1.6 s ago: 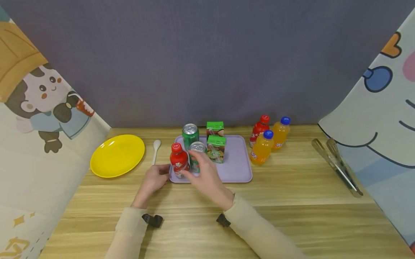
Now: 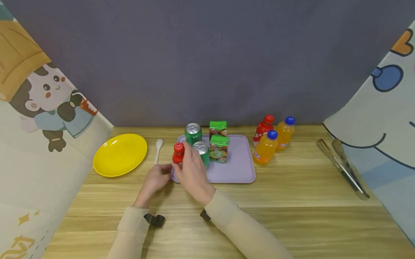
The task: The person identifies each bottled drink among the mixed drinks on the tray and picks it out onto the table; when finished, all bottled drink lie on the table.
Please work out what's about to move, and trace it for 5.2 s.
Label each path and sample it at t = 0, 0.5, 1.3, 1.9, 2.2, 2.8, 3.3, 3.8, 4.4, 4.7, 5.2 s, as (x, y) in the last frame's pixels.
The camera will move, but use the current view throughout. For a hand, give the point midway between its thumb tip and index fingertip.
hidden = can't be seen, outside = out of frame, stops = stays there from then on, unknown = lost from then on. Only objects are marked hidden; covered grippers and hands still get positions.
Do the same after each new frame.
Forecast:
red drink bottle: (181, 161) (180, 162) (179, 163) (189, 163) (196, 166) (217, 168) (239, 169) (256, 169) (280, 162) (288, 159) (291, 153)
right hand: (180, 154) (178, 156) (177, 157) (188, 157) (195, 160) (216, 162) (240, 164) (261, 164) (285, 156) (294, 152) (299, 147)

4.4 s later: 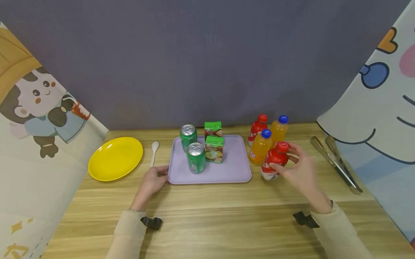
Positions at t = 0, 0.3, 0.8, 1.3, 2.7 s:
red drink bottle: (275, 160) (282, 157) (285, 152) (283, 148) (281, 147)
right hand: (280, 154) (288, 150) (292, 145) (290, 141) (288, 148)

